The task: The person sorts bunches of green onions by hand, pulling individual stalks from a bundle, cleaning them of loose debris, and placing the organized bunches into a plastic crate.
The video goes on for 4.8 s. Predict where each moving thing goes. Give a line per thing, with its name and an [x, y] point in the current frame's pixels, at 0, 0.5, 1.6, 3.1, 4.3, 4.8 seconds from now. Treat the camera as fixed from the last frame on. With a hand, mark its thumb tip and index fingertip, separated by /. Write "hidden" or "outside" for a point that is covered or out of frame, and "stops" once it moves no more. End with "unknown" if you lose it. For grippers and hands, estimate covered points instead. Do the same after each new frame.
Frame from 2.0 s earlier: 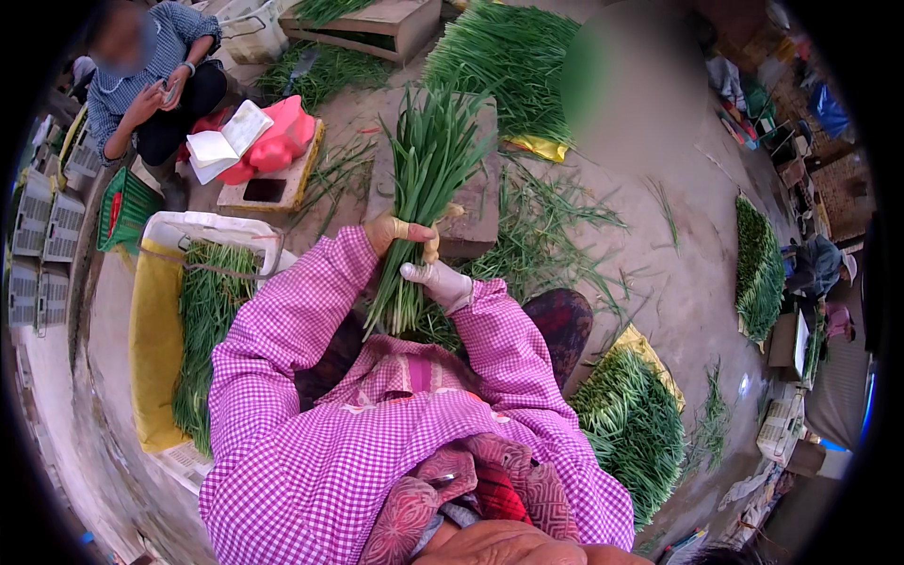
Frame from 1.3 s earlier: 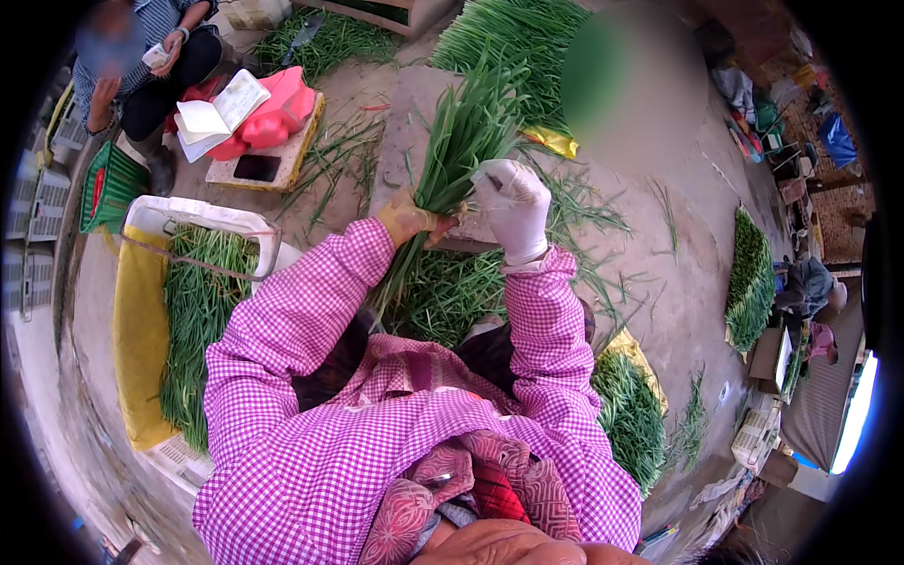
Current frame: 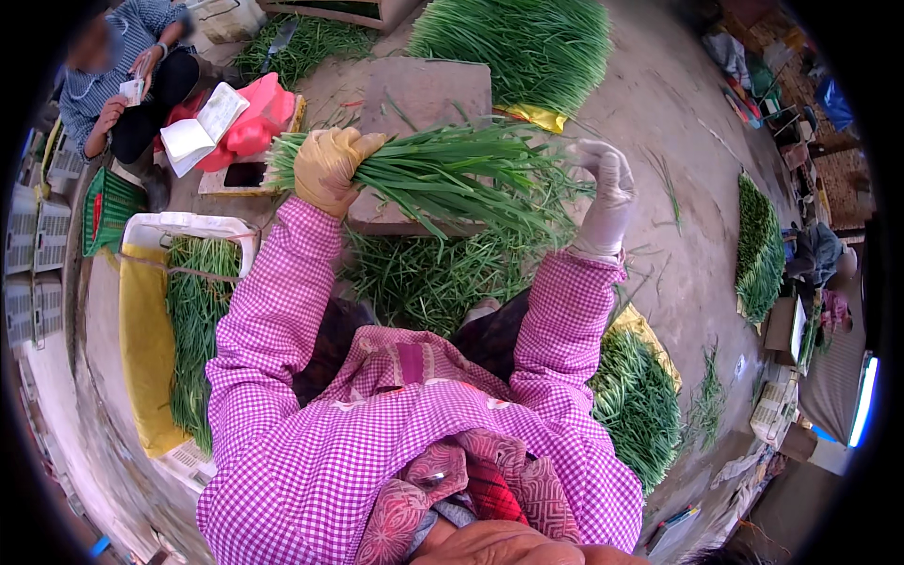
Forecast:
slim bunch of green onions: [421, 169] [407, 174] [418, 189] [411, 106] [410, 172] [429, 184]
left hand: [371, 159]/[381, 138] [372, 148]/[381, 139] [389, 168]/[402, 156] [447, 161]/[431, 131] [413, 179]/[440, 185] [425, 203]/[451, 217]
right hand: [594, 152]/[589, 140] [575, 176]/[576, 166] [490, 168]/[494, 165] [421, 196]/[435, 176] [490, 165]/[494, 148] [468, 172]/[481, 154]

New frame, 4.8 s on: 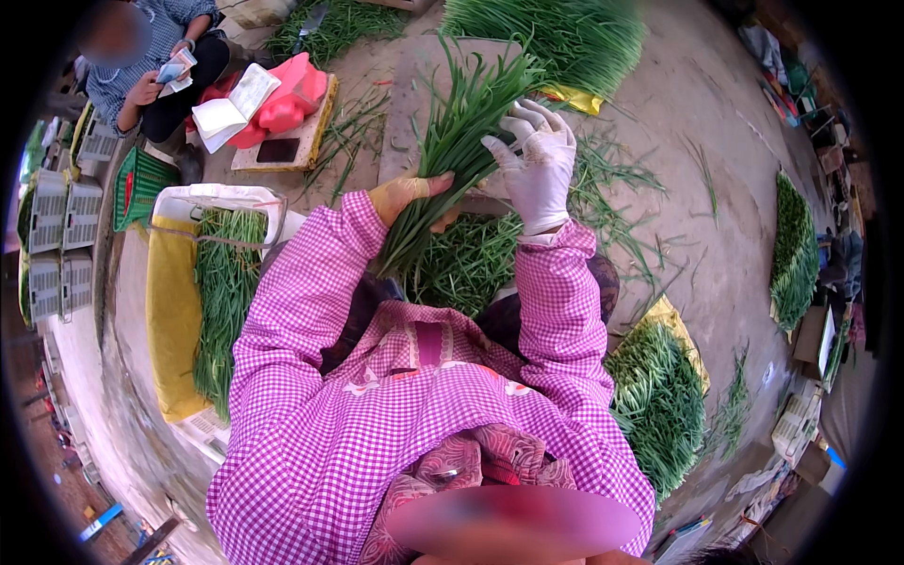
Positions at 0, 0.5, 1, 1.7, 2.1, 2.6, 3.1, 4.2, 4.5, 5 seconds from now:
slim bunch of green onions: [452, 153] [444, 142] [465, 135] [459, 127] [466, 130] [462, 134] [467, 140] [417, 151] [421, 156] [406, 146]
left hand: [447, 170]/[476, 187] [449, 192]/[460, 169] [448, 181]/[453, 158] [431, 174]/[426, 151] [439, 181]/[428, 151] [431, 178]/[430, 153] [443, 184]/[439, 155] [393, 128]/[405, 121] [401, 134]/[413, 129] [368, 127]/[382, 118]
right hand: [492, 140]/[504, 122] [586, 123]/[589, 116] [504, 137]/[515, 136] [491, 156]/[486, 163] [460, 165]/[478, 164] [521, 144]/[529, 147] [539, 141]/[536, 138] [557, 144]/[552, 149] [455, 166]/[480, 164] [573, 157]/[579, 148]

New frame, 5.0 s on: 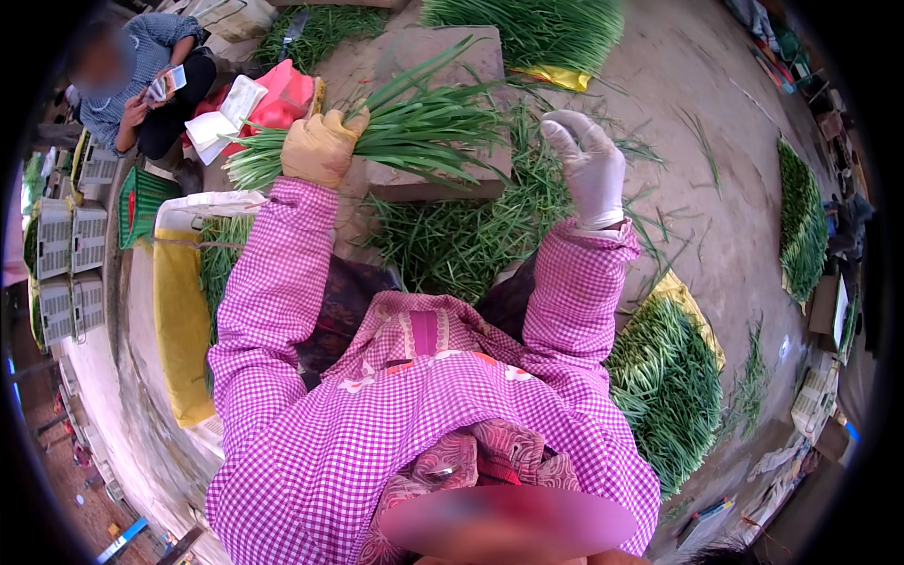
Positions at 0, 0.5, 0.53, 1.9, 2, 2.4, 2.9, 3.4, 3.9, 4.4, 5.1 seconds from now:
slim bunch of green onions: [384, 136] [380, 138] [380, 137] [399, 165] [395, 169] [394, 167] [396, 161] [417, 172] [726, 285] [630, 526] [559, 497]
left hand: [345, 121]/[358, 111] [337, 129]/[354, 114] [338, 128]/[355, 114] [373, 141]/[373, 142] [368, 145]/[367, 146] [368, 140]/[372, 142] [370, 147]/[391, 132] [428, 195]/[448, 177] [728, 220]/[780, 273] [530, 115]/[555, 113] [490, 126]/[510, 125]
right hand: [546, 126]/[553, 117] [571, 114]/[564, 112] [556, 116]/[555, 111] [484, 137]/[484, 138] [532, 113]/[523, 128] [470, 147]/[474, 142] [510, 123]/[548, 85] [445, 205]/[462, 142] [717, 346]/[748, 349] [628, 514]/[623, 513] [578, 527]/[581, 523]

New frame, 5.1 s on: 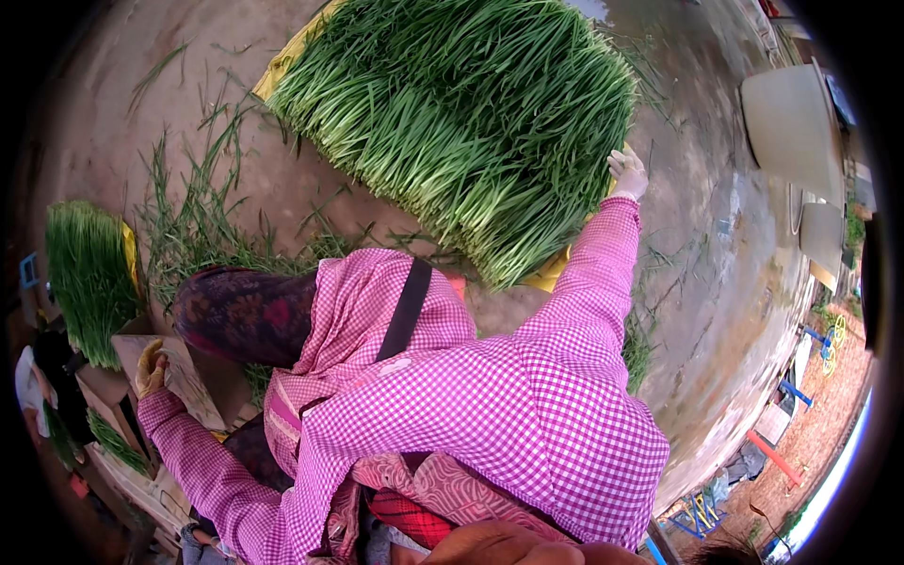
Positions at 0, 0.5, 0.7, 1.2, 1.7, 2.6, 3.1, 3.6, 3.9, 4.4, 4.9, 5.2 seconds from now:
thick bunch of green onions: hidden hidden hidden hidden [364, 484] [364, 484] [379, 489] [378, 485] [378, 489] [395, 554] [318, 501] [275, 513]
left hand: [159, 359]/[154, 341] [180, 434]/[173, 421] [211, 468]/[201, 459] [315, 529]/[305, 526] [416, 520]/[408, 520] [440, 444]/[420, 459] [437, 473]/[426, 477] [416, 465]/[430, 453] [424, 465]/[421, 455] [422, 535]/[410, 528] [364, 504]/[350, 508] [329, 520]/[315, 537]
right hand: [627, 157]/[622, 149] [568, 136]/[567, 127] [499, 113]/[489, 108] [170, 169]/[168, 168] [184, 311]/[186, 306] [185, 288]/[187, 277] [189, 290]/[190, 279] [194, 293]/[196, 284] [186, 384]/[190, 383] [287, 526]/[286, 523] [301, 528]/[310, 519] [282, 535]/[282, 532]

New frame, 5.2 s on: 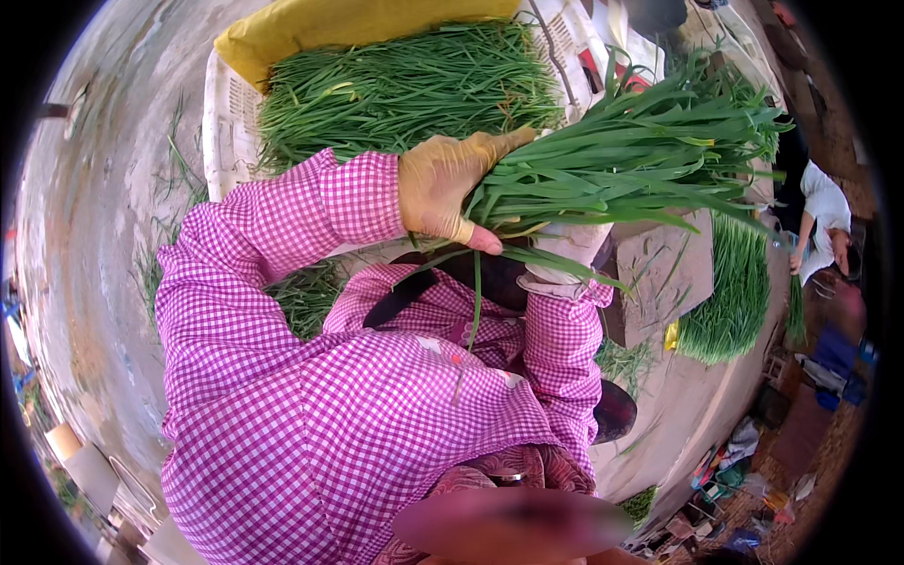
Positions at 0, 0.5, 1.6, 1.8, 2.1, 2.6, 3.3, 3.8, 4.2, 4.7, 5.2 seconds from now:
thick bunch of green onions: [593, 167] [762, 295] [709, 292] [709, 295] [701, 296] [696, 254] [693, 252] [678, 208] [687, 242] [688, 231] [685, 226]
left hand: [494, 244]/[528, 132] [783, 292]/[805, 296] [713, 327]/[730, 305] [731, 330]/[739, 309] [715, 310]/[731, 296] [752, 272]/[760, 277] [753, 250]/[760, 252] [735, 130]/[743, 143] [752, 219]/[753, 213] [736, 195]/[740, 190] [730, 178]/[728, 180]
right hand: [608, 180]/[598, 138] [749, 308]/[763, 296] [738, 307]/[738, 294] [731, 310]/[740, 299] [732, 311]/[753, 308] [660, 294]/[716, 301] [634, 355]/[641, 349] [641, 336]/[650, 334] [681, 359]/[686, 341] [682, 410]/[675, 403] [678, 327]/[668, 327]

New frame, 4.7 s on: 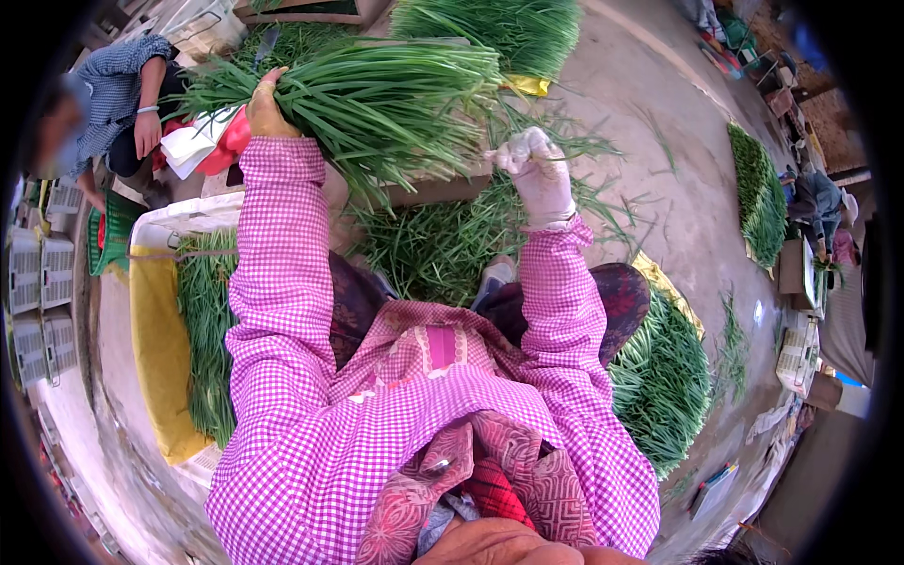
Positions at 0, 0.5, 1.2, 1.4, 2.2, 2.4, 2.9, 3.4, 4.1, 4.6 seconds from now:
thick bunch of green onions: [360, 105] [355, 107] [343, 115] [365, 119] [328, 100] [330, 100] [316, 97] [306, 105] [309, 114] [314, 115]
left hand: [286, 80]/[288, 69] [274, 87]/[284, 81] [270, 87]/[286, 81] [284, 81]/[297, 76] [242, 88]/[254, 78] [244, 86]/[253, 77] [232, 98]/[245, 80] [230, 100]/[251, 85] [236, 99]/[252, 80] [234, 102]/[248, 87]
right hand: [543, 139]/[529, 150] [451, 128]/[464, 132] [462, 124]/[463, 113] [514, 131]/[517, 121] [518, 124]/[497, 135] [495, 118]/[470, 112] [514, 139]/[522, 130] [509, 109]/[501, 112] [519, 110]/[510, 106] [523, 91]/[510, 87]

